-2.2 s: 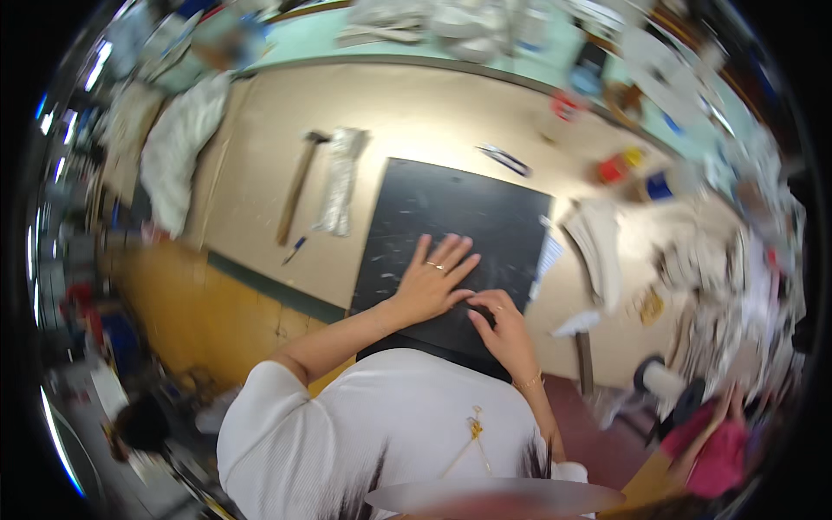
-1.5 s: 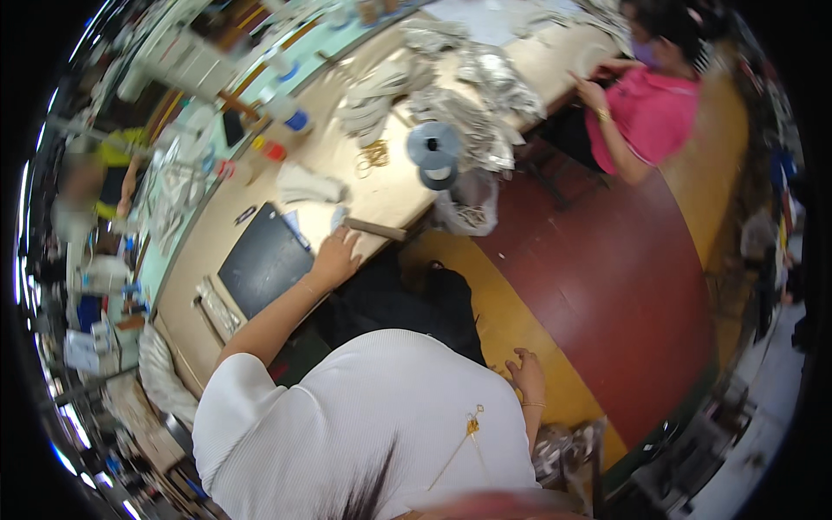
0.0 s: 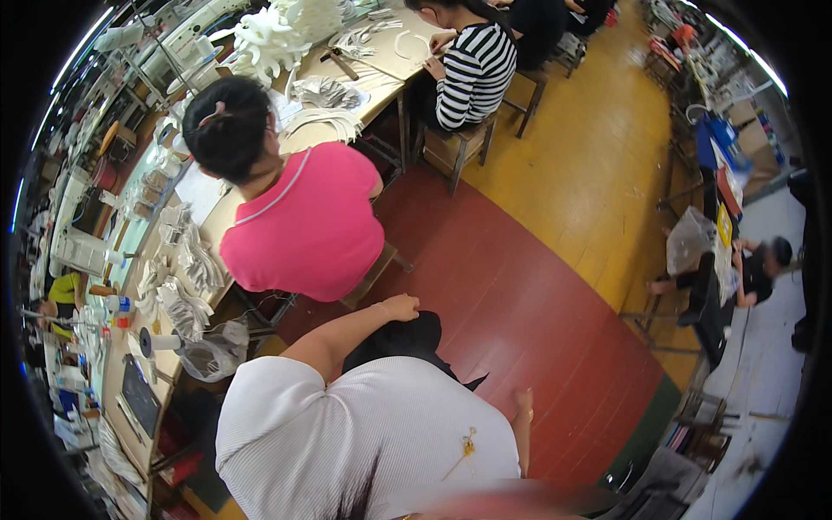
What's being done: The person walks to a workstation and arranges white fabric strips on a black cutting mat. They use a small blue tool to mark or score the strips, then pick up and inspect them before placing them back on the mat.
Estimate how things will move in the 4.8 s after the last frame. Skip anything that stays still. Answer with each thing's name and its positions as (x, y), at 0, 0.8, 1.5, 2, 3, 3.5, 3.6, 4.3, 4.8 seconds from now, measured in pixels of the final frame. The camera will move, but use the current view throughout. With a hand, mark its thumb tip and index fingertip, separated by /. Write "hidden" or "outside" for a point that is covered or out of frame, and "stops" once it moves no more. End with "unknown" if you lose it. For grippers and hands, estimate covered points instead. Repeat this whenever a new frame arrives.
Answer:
left hand: (417, 317)/(415, 307) (500, 185)/(495, 187) (548, 100)/(541, 101) (562, 83)/(557, 86) (529, 24)/(527, 27) (455, 1)/(456, 6) outside/(438, 7) outside/(427, 5) outside
right hand: (511, 391)/(510, 389) (560, 283)/(556, 290) (609, 150)/(607, 153) (620, 132)/(621, 136) (557, 36)/(557, 39) (532, 19)/(532, 22) (539, 28)/(542, 32) (534, 22)/(534, 25) (535, 21)/(534, 24)

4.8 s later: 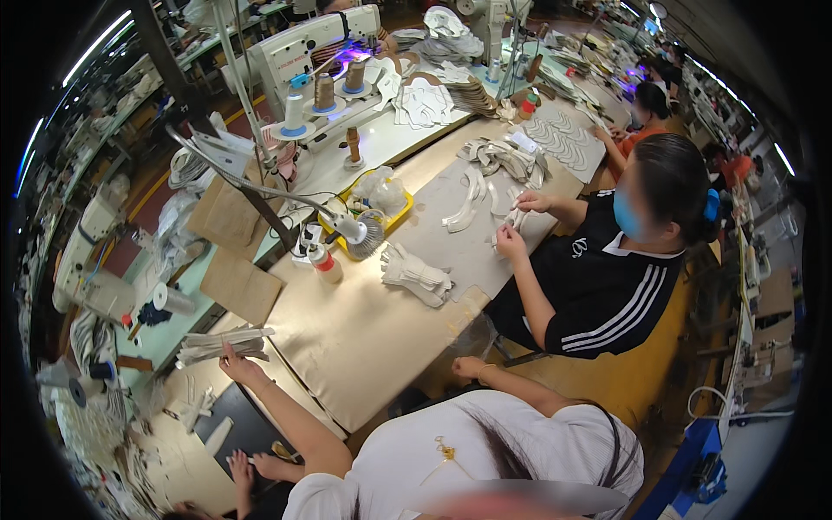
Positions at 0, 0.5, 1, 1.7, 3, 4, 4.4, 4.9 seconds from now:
tied bundle of white fabric strips: (224, 346) outside outside hidden hidden hidden hidden hidden
left hand: (222, 344)/(223, 347) (396, 506)/(358, 503) outside unknown
right hand: (451, 372)/(452, 369) (526, 364)/(527, 361) (436, 403)/(435, 399) (377, 513)/(377, 508) outside outside unknown

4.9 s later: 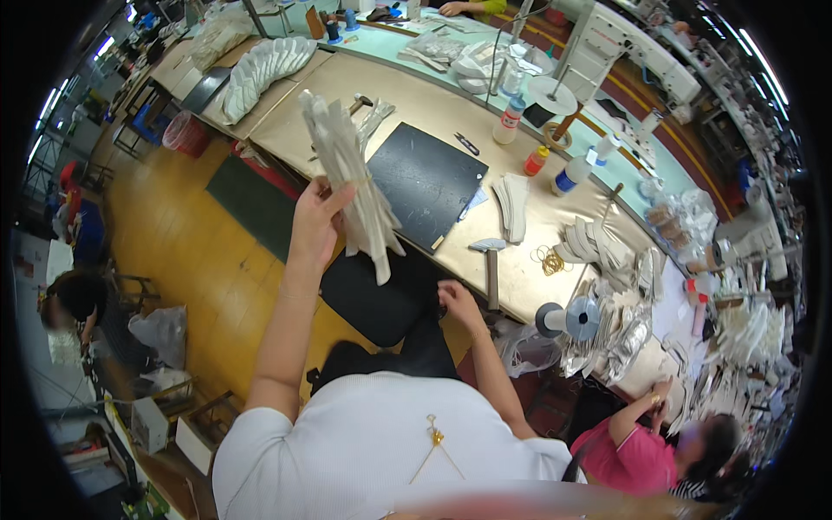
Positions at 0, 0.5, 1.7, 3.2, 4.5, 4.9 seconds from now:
tied bundle of white fabric strips: (348, 175) (389, 79) (458, 53) hidden hidden hidden
white fabric strip: hidden hidden hidden (442, 148) (408, 198) (408, 203)
left hand: (348, 184)/(340, 176) (389, 74)/(384, 76) (412, 71)/(416, 62) (413, 155)/(417, 156) (390, 175)/(393, 171) (389, 204)/(395, 195)
right hand: (440, 292)/(439, 285) (424, 214)/(428, 202) (419, 224)/(427, 212) (429, 203)/(436, 198) (412, 212)/(421, 199) (402, 222)/(409, 213)

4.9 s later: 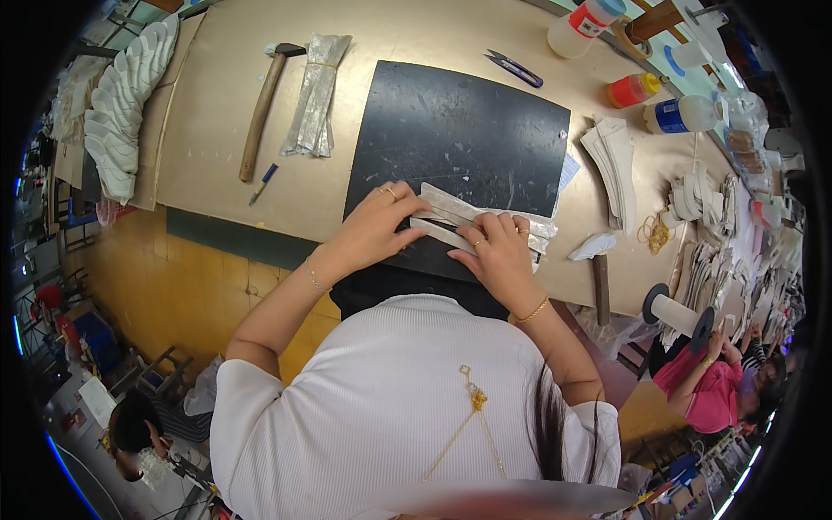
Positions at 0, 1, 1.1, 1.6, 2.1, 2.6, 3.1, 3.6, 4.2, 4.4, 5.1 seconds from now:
white fabric strip: hidden (528, 161) (530, 154) (500, 168) (615, 228) (472, 256) (471, 257) (608, 217) (457, 95) (453, 111) (454, 113)
white fabric strip: (455, 214) (491, 202) (495, 201) (489, 188) (490, 197) (497, 172) (447, 19) (501, 179) (459, 135) (483, 142) (477, 143)
left hand: (422, 229)/(425, 206) (459, 164)/(454, 161) (461, 164)/(455, 163) (456, 154)/(455, 137) (445, 160)/(446, 156) (448, 141)/(451, 134) (344, 44)/(349, 27) (441, 155)/(441, 152) (421, 152)/(416, 133) (434, 141)/(428, 123) (428, 207)/(430, 187)
right hand: (456, 252)/(464, 234) (534, 189)/(541, 179) (526, 176)/(530, 162) (487, 198)/(494, 193) (596, 254)/(594, 246) (480, 260)/(499, 256) (481, 261)/(500, 261) (582, 243)/(588, 240) (467, 120)/(467, 119) (473, 121)/(472, 121) (466, 112)/(470, 105)

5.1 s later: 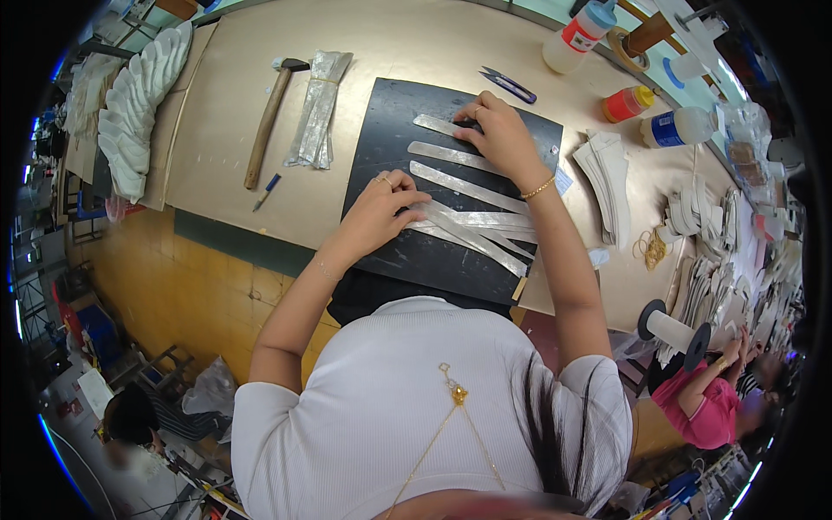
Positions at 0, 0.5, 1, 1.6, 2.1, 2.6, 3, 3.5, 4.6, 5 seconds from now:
white fabric strip: (445, 127) (472, 136) (472, 136) (472, 136) (472, 136) (472, 136) (472, 136) (497, 147) (488, 162) (488, 162)
white fabric strip: (455, 156) (455, 156) (455, 156) (455, 156) (455, 156) (455, 156) (455, 156) (498, 166) (483, 172) (483, 172)
white fabric strip: hidden (439, 217) (493, 183) (456, 111) (478, 117) (478, 117) (478, 117) (496, 137) (491, 150) (491, 150)
white fabric strip: hidden hidden hidden (473, 221) (452, 198) (476, 102) (475, 105) (494, 127) (496, 140) (496, 140)
white fabric strip: hidden hidden hidden hidden hidden (475, 208) (475, 208) (475, 208) (475, 208) (457, 228)
left hand: (421, 219)/(424, 199) (415, 221)/(422, 206) (436, 233)/(435, 205) (429, 228)/(429, 216) (426, 189)/(426, 179) (447, 93)/(444, 88) (442, 99)/(442, 89) (479, 154)/(486, 117) (435, 179)/(436, 117) (429, 234)/(435, 208)
right hand: (460, 126)/(464, 119) (445, 238)/(453, 223) (514, 198)/(509, 195) (461, 154)/(464, 134) (486, 213)/(484, 201) (511, 107)/(510, 103) (511, 114)/(508, 109) (510, 130)/(506, 125) (488, 221)/(493, 204) (487, 241)/(493, 234)

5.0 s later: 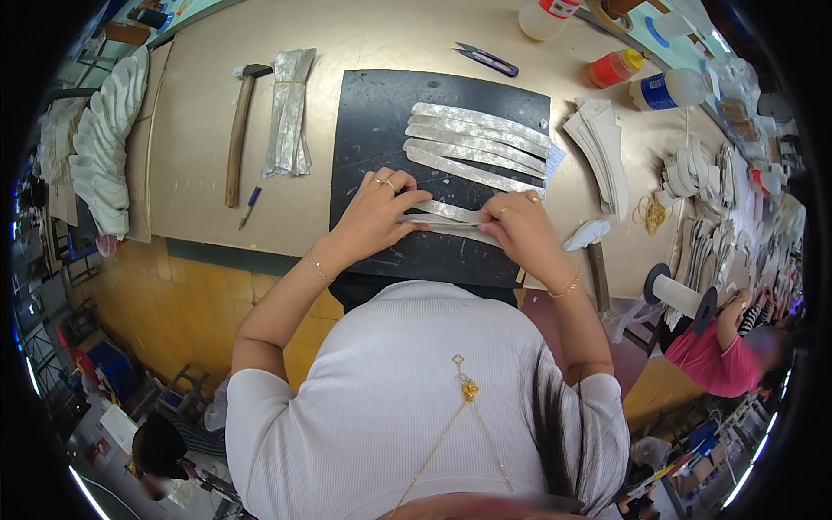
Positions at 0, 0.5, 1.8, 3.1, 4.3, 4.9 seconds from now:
white fabric strip: (452, 225) (467, 95) (484, 108) stops
white fabric strip: (452, 212) (480, 216) (474, 208) stops
small blue-handled tool: (250, 207) (250, 207) (250, 207) (250, 207) (337, 178) (365, 107)
hammer with white-wrapped head: (594, 253) (594, 253) (594, 253) (596, 247) (615, 259) (613, 255)
left hand: (423, 227)/(426, 198) (425, 204)/(426, 195) (410, 230)/(421, 212) (251, 185)/(244, 169) (336, 176)/(341, 163) (368, 104)/(363, 97)
right hand: (485, 227)/(490, 219) (494, 92)/(498, 92) (477, 254)/(474, 242) (594, 272)/(609, 255) (598, 227)/(605, 233) (593, 221)/(598, 228)

